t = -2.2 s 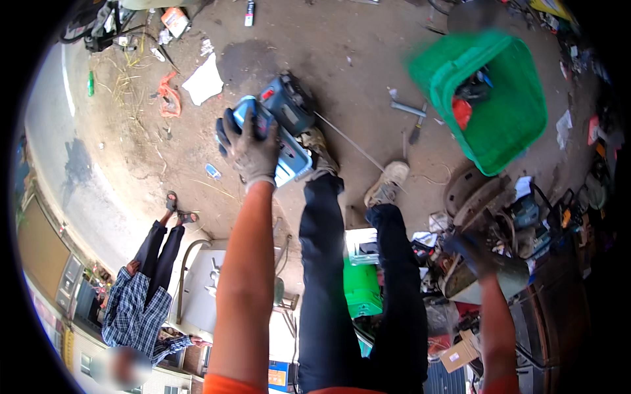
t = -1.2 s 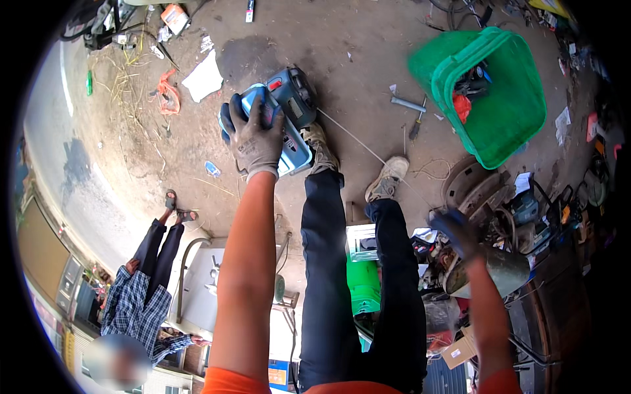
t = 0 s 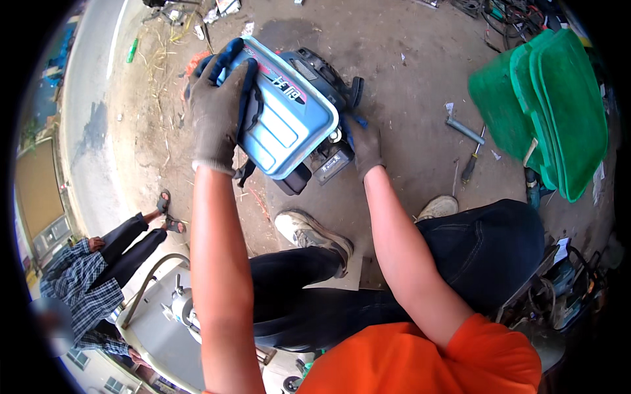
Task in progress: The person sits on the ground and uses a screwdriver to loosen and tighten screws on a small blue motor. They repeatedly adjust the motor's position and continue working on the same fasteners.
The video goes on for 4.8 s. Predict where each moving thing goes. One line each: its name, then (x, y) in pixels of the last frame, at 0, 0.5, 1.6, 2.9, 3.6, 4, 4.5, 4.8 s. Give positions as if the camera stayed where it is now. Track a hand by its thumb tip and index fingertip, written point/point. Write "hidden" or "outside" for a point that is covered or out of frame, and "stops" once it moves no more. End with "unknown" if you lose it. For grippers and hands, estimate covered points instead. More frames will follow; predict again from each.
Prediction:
left hand: (243, 69)/(229, 58) (248, 64)/(233, 52) (239, 67)/(231, 52) (232, 67)/(225, 54) (239, 66)/(227, 53) (242, 63)/(235, 48) stops
right hand: (343, 116)/(343, 113) (344, 114)/(338, 118) (330, 124)/(332, 123) (324, 123)/(331, 127) (331, 125)/(333, 125) (335, 121)/(339, 125) (347, 108)/(350, 111) (358, 106)/(350, 105)

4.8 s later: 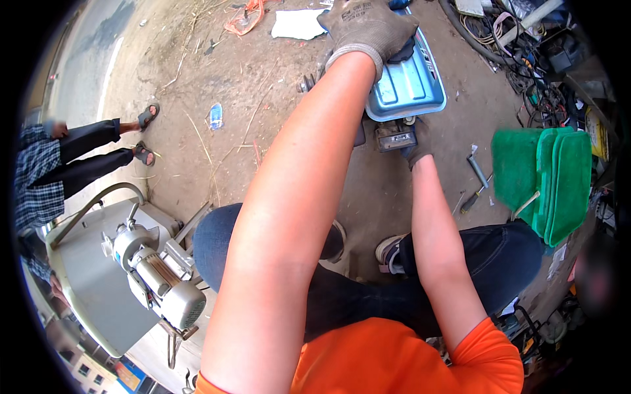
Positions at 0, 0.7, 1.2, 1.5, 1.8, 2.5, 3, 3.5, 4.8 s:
small blue engine: (399, 79) (397, 83) (399, 84) (395, 83) (403, 79) (395, 71) (394, 67) (385, 71) (390, 56)
black starter cord handle: hidden hidden hidden hidden hidden (426, 104) (437, 121) hidden (423, 90)
left hand: (412, 15)/(398, 2) (411, 16)/(398, 0) (410, 16)/outside (406, 17)/(395, 1) (415, 18)/(399, 2) (383, 50)/(369, 13) (386, 64)/(368, 27) (378, 64)/(360, 29) (385, 31)/(362, 0)
right hand: (406, 112)/(397, 107) (411, 112)/(407, 108) (412, 113)/(408, 109) (410, 113)/(406, 110) (412, 114)/(407, 111) (414, 112)/(411, 105) (424, 116)/(415, 130) unknown

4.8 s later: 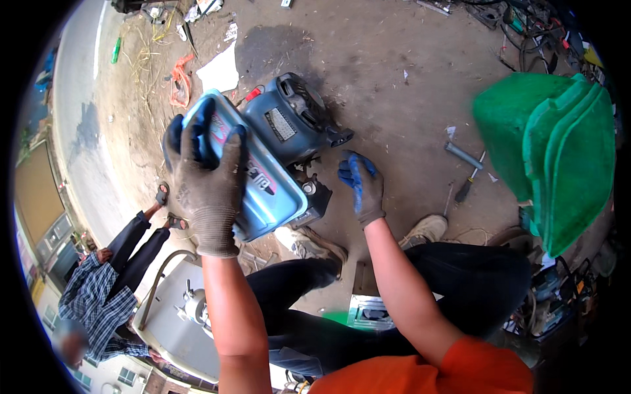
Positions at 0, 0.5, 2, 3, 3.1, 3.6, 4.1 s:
left hand: (234, 135)/(196, 116) (216, 124)/(190, 107) (211, 120)/(189, 100) (207, 121)/(184, 103) (208, 121)/(184, 103) (211, 117)/(187, 98) (221, 138)/(202, 110)
right hand: (352, 159)/(345, 154) (308, 157)/(311, 152) (305, 150)/(308, 147) (301, 150)/(306, 147) (301, 150)/(305, 147) (310, 155)/(305, 160) (312, 171)/(300, 170)

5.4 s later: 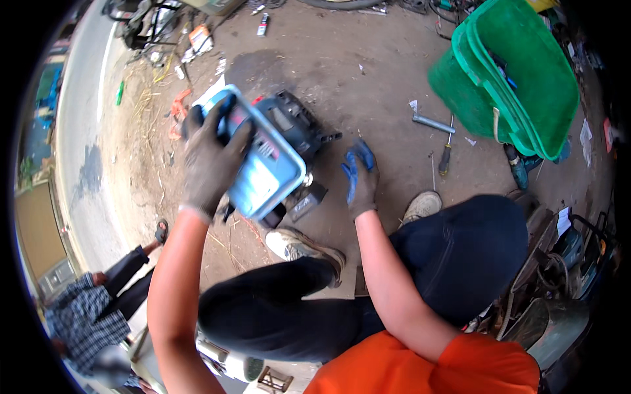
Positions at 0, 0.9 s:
small blue engine: (268, 153) (269, 135)
black starter cord handle: (331, 137) (348, 154)
left hand: (251, 127)/(229, 100) (261, 143)/(233, 124)
right hand: (350, 152)/(350, 144) (338, 157)/(346, 161)

